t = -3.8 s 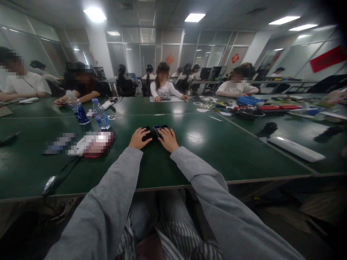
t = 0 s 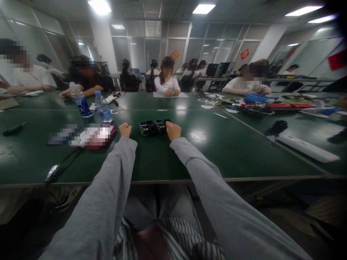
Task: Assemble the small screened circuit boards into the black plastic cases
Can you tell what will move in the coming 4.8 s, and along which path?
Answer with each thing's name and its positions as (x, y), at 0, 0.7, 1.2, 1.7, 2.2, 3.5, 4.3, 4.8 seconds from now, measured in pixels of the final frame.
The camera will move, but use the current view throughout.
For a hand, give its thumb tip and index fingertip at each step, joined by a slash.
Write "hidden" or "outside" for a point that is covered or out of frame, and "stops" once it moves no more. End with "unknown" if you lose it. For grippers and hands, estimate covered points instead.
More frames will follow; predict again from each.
black plastic case: (166, 124) (166, 124) (166, 124) (166, 124) (166, 124) (167, 125) (174, 126) (210, 144)
right hand: (169, 125)/(166, 126) (168, 125)/(166, 127) (168, 124)/(167, 127) (169, 124)/(168, 127) (170, 124)/(168, 127) (172, 123)/(172, 122) (175, 123)/(179, 122) (214, 147)/(217, 138)

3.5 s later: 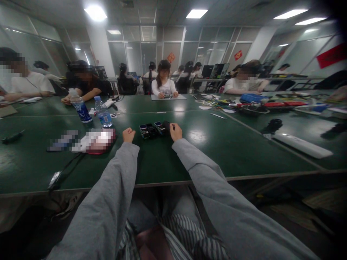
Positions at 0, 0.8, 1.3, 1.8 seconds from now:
black plastic case: (167, 128) (174, 129) (210, 145) (264, 146)
right hand: (172, 125)/(171, 124) (175, 125)/(179, 124) (213, 147)/(216, 139) (243, 135)/(262, 119)

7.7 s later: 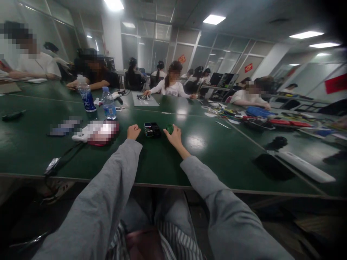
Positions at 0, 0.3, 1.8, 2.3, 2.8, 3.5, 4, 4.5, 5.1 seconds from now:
black plastic case: (156, 130) (156, 130) (156, 130) (156, 130) (160, 130) (163, 128) (170, 130) (170, 130) (173, 129)
green circuit board with screens: (170, 129) (169, 129) (273, 156) (274, 160) stops
left hand: (139, 131)/(135, 131) (138, 131)/(135, 131) (139, 130)/(135, 131) (139, 130)/(135, 131) (139, 131)/(136, 131) (140, 131)/(136, 131) (140, 131)/(140, 127) stops
right hand: (165, 130)/(173, 124) (169, 132)/(171, 124) (268, 146)/(271, 149) (161, 133)/(162, 126) (160, 132)/(163, 130) (167, 129)/(168, 127) (155, 130)/(158, 123) (147, 135)/(147, 126) (172, 130)/(176, 125)

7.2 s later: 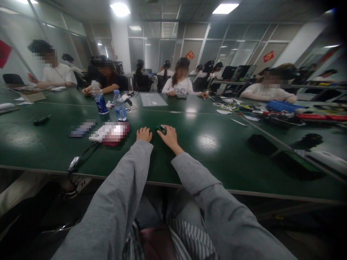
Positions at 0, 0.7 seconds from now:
right hand: (161, 132)/(162, 127) (167, 128)/(169, 125)

